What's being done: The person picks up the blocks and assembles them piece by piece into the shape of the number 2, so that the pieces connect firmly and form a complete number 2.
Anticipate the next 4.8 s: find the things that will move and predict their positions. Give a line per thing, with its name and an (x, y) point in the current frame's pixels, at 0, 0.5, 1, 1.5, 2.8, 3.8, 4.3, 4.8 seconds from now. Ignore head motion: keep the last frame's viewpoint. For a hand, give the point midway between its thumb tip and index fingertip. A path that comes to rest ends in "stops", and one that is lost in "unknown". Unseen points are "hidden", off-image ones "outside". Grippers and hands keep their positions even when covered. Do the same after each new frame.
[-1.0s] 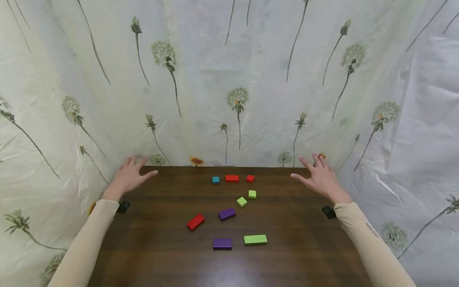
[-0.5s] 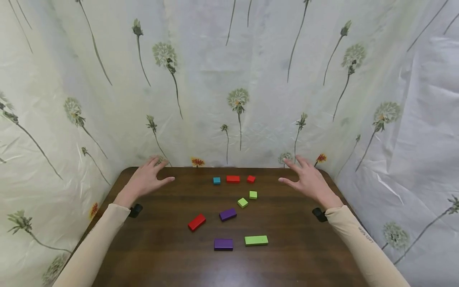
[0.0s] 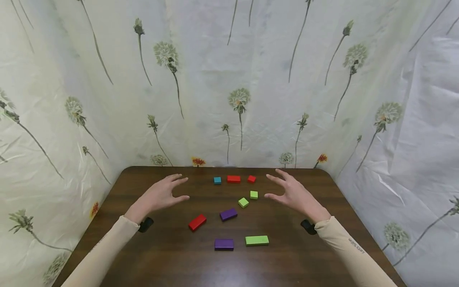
left hand: (198, 187) (209, 208) (216, 223) (222, 237) (227, 240) (229, 238) (229, 238) (230, 234)
right hand: (274, 185) (262, 200) (253, 216) (246, 234) (242, 239) (244, 236) stops

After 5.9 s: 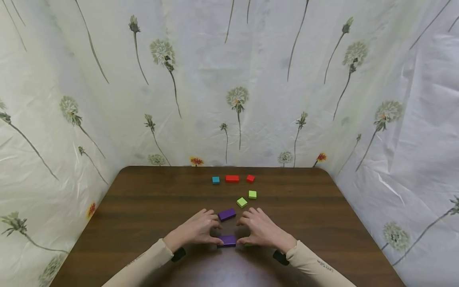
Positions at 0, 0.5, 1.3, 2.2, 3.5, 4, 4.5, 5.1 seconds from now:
right hand: (246, 230) (253, 229) (265, 235) (268, 238) (261, 237) (258, 237) (258, 237) (252, 234)

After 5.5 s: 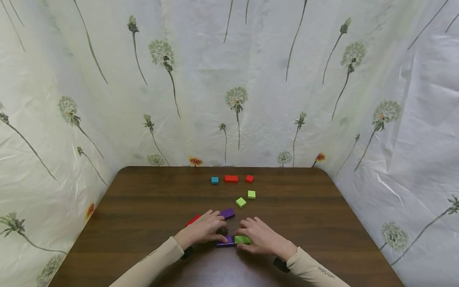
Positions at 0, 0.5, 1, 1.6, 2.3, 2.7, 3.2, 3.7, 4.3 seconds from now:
left hand: (236, 233) (236, 233) (237, 234) (237, 234) (220, 208) (205, 214) (204, 219) (205, 218) (209, 219)

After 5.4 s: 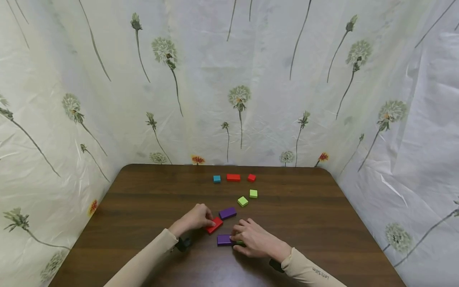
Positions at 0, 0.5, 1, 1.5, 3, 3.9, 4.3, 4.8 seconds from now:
left hand: (224, 221) (228, 222) (229, 224) (229, 224) (232, 223) (229, 232) (231, 234) (230, 236)

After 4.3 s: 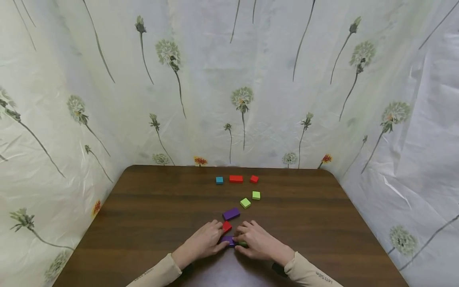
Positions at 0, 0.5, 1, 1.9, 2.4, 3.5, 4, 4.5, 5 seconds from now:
right hand: (242, 241) (242, 238) (253, 220) (260, 207) (260, 198) (247, 202) (243, 208) stops

